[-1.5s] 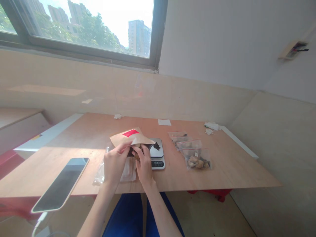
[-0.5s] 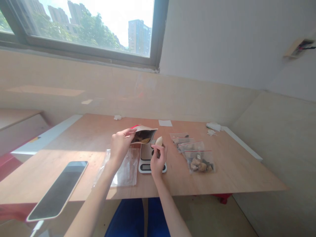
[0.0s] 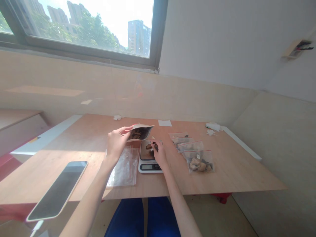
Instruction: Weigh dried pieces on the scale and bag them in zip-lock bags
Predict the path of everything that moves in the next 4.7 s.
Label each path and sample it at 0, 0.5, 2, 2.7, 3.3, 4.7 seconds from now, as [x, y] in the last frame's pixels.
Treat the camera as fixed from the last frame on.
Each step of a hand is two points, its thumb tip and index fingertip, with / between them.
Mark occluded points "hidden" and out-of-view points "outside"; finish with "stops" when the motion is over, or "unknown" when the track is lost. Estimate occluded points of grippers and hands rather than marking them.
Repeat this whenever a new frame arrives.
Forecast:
brown paper pouch with red label: [138, 133] [137, 133] [129, 124] [129, 120] stops
left hand: [131, 131]/[133, 128] [128, 132]/[132, 129] [122, 125]/[110, 116] [142, 158]/[146, 153] [128, 165]/[130, 160] [125, 102]/[123, 101]
right hand: [153, 143]/[150, 141] [155, 152]/[144, 145] [157, 138]/[155, 139] [166, 150]/[163, 145] [166, 152]/[164, 145] [169, 160]/[163, 154]

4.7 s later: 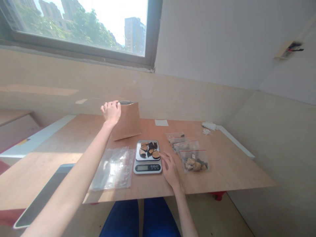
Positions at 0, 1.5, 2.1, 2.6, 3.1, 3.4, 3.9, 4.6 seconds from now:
brown paper pouch with red label: [126, 121] [126, 148] [124, 145] [123, 146] [123, 146] [123, 144] [125, 129] [121, 124]
small bunch of dried slices: hidden hidden [142, 178] [144, 159] [146, 152] [167, 161] [165, 164] [143, 158]
left hand: [119, 102]/[118, 101] [114, 170]/[114, 163] [111, 158]/[112, 153] [107, 157]/[108, 152] [107, 155]/[108, 150] [108, 151]/[108, 146] [111, 119]/[112, 114] [117, 168]/[119, 167]

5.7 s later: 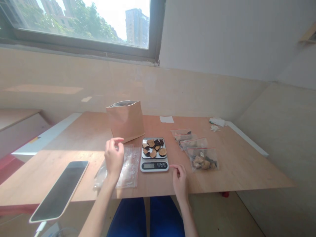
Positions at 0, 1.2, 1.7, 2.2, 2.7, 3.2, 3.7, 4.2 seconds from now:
clear zip-lock bag: [124, 168] [118, 167] [132, 160] [130, 157] [138, 157] [136, 159] stops
handful of dried slices: [154, 148] [154, 148] [154, 148] [154, 148] [154, 148] [153, 147] [154, 146] [154, 133]
left hand: [119, 144]/[123, 140] [134, 169]/[131, 178] [121, 161]/[119, 174] [129, 151]/[126, 161] [137, 153]/[135, 163] [133, 155]/[131, 167] [133, 155]/[132, 166] [135, 155]/[135, 163]
right hand: [176, 168]/[170, 168] [156, 169]/[152, 167] [152, 158]/[151, 163] [163, 156]/[159, 153] [150, 141]/[149, 137] [145, 150]/[144, 144] [149, 144]/[149, 146] [154, 128]/[152, 135]

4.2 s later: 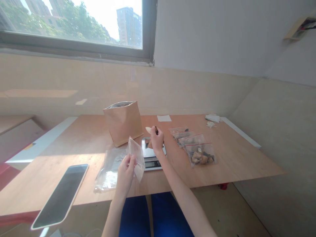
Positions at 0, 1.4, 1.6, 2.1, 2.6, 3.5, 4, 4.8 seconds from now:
clear zip-lock bag: [136, 158] [135, 154] [136, 155] [139, 155] [136, 156] [138, 156] [137, 160] [145, 162]
handful of dried slices: [153, 132] [135, 156] [136, 157] [139, 158] [135, 159] [137, 159] [136, 159] [144, 169]
left hand: [135, 155]/[136, 163] [129, 156]/[129, 148] [128, 156]/[129, 149] [132, 157]/[132, 150] [127, 158]/[130, 152] [133, 158]/[135, 154] [133, 158]/[136, 157] [133, 161]/[129, 154]
right hand: [152, 127]/[151, 134] [157, 143]/[156, 139] [160, 143]/[157, 143] [143, 139]/[139, 136] [145, 144]/[141, 144] [138, 144]/[138, 146] [134, 141]/[133, 139] [158, 157]/[151, 154]

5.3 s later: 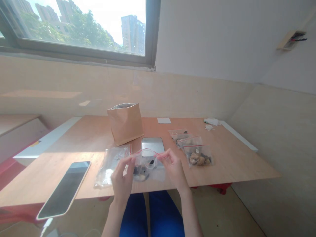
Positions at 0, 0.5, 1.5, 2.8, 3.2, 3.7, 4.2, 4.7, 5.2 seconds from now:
clear zip-lock bag: [146, 166] [149, 170] [153, 177] [154, 178] [154, 178] [153, 180] [154, 182] [152, 181] [157, 177]
handful of dried slices: [144, 170] [147, 175] [152, 181] [153, 180] [154, 180] [153, 182] [154, 184] [152, 183] [157, 180]
left hand: [135, 159]/[137, 160] [132, 156]/[134, 156] [133, 163]/[134, 164] [141, 167]/[141, 168] [142, 169]/[142, 169] [146, 171]/[146, 172] [149, 175]/[149, 176] [150, 174]/[150, 173] [151, 166]/[152, 166]
right hand: [159, 155]/[161, 159] [170, 154]/[164, 155] [178, 160]/[171, 165] [165, 165]/[162, 166] [165, 165]/[163, 167] [162, 168]/[161, 170] [157, 172]/[157, 175] [153, 172]/[153, 172] [165, 162]/[157, 166]

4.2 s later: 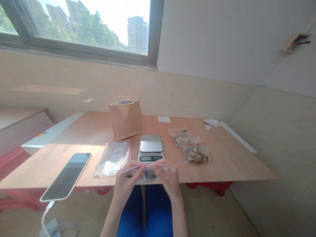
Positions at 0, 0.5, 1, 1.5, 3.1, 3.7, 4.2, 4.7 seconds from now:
brown paper pouch with red label: [126, 120] [126, 120] [126, 120] [126, 120] [134, 132] [134, 136] [133, 133] [134, 132]
clear zip-lock bag: [149, 173] [148, 173] [152, 170] [158, 164] [175, 136] stops
handful of dried slices: [149, 175] [148, 175] [152, 172] [158, 168] [174, 139] stops
left hand: [145, 167]/[145, 168] [146, 166]/[147, 165] [148, 159]/[149, 160] [144, 148]/[152, 155] [129, 143]/[132, 141] [131, 149]/[134, 146] [127, 140]/[130, 139] [128, 138]/[131, 136]
right hand: [153, 165]/[152, 168] [149, 164]/[150, 165] [161, 156]/[153, 160] [181, 143]/[168, 153] unknown

